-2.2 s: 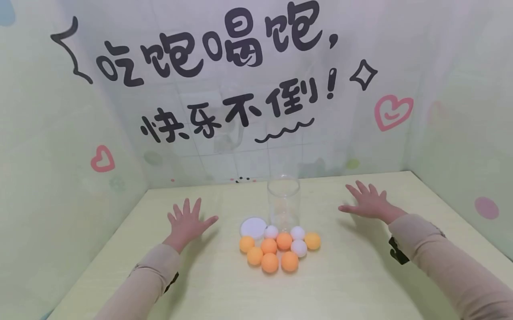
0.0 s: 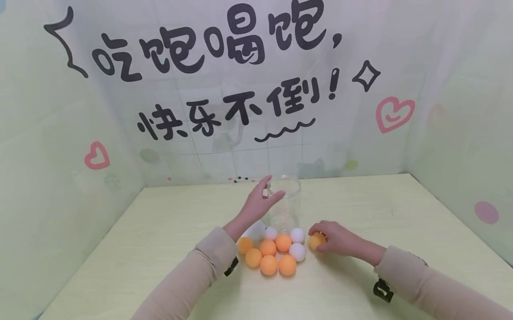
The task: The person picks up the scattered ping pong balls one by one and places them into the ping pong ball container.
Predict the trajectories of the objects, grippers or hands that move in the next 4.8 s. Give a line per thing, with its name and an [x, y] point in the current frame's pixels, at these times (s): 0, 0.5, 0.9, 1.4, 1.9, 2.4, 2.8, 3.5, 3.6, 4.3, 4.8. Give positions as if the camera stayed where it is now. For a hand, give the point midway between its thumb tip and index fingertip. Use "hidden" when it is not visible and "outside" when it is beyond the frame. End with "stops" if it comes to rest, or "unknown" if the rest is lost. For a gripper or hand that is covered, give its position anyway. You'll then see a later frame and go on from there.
yellow-orange ping pong ball: [317, 241] [320, 215] [318, 192] [308, 175] [298, 177] [289, 182] [285, 216] stops
white ping pong ball: [297, 236] [297, 236] [297, 236] [297, 236] [297, 236] [297, 236] [297, 236] [297, 236] [297, 236] [302, 233] [308, 233]
right hand: [305, 241] [310, 217] [307, 194] [299, 176] [289, 176] [281, 183] [283, 183] [296, 207] [295, 216] [293, 233] [299, 232]

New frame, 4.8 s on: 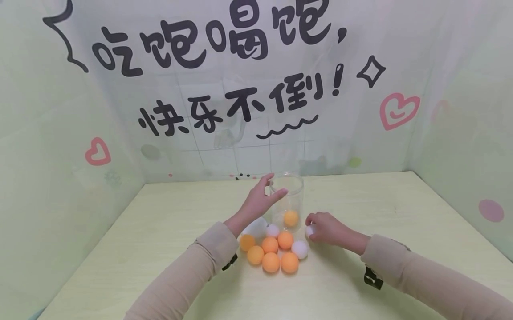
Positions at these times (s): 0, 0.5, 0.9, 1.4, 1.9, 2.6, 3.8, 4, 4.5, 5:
white ping pong ball: [310, 231] [313, 211] [315, 196] [310, 183] [301, 178] [291, 184] [280, 217] stops
right hand: [302, 230] [303, 211] [306, 196] [301, 183] [290, 178] [280, 183] [292, 216] [290, 234] [293, 250] [293, 251]

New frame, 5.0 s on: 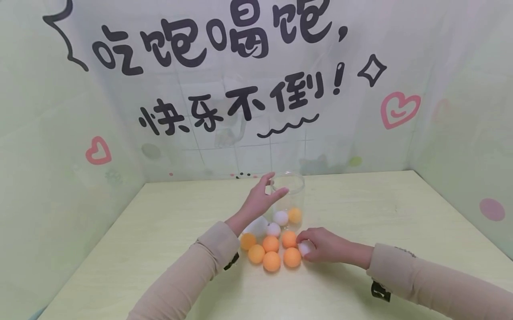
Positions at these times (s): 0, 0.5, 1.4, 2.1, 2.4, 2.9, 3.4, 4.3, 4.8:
white ping pong ball: [305, 248] [308, 240] [310, 194] [302, 178] [297, 178] [293, 215] stops
right hand: [294, 250] [296, 242] [300, 196] [290, 178] [287, 177] [290, 179] [294, 217] [288, 261] [285, 263]

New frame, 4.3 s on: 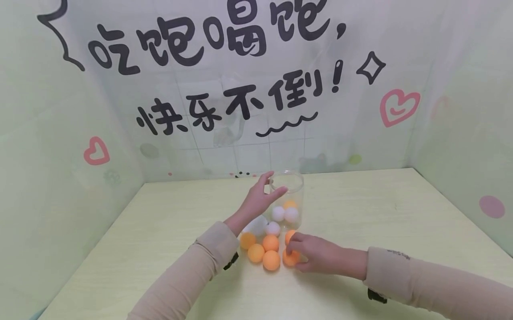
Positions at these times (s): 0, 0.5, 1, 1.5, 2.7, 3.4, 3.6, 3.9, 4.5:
orange ping pong ball: [291, 258] [291, 263] [293, 264] [300, 250] [310, 196] [306, 177] [303, 175] [300, 175] [280, 206]
right hand: [286, 261] [284, 263] [286, 264] [292, 250] [300, 197] [296, 178] [292, 176] stops

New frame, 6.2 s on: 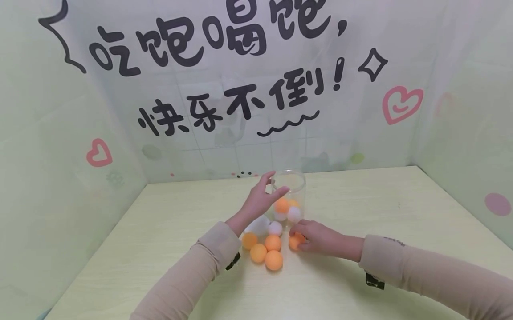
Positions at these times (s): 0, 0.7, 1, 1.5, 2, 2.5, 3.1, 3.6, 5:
orange ping pong ball: [297, 241] [299, 243] [302, 235] [307, 215] [310, 201] [312, 190] [309, 178] [302, 174] [294, 199]
right hand: [288, 241] [289, 243] [293, 236] [297, 218] [300, 204] [300, 192] [297, 180] [291, 175] [288, 180]

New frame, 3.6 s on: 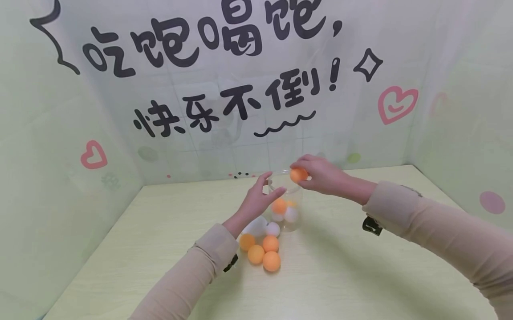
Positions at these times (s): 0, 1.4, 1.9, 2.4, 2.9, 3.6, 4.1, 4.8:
orange ping pong ball: [299, 174] [290, 199] stops
yellow-orange ping pong ball: [247, 243] [247, 243] [247, 243] [247, 243] [247, 243] [241, 240] [240, 233] [251, 184]
left hand: [271, 179] [271, 179] [270, 178] [270, 178] [258, 188] [240, 238] [240, 231] [248, 181]

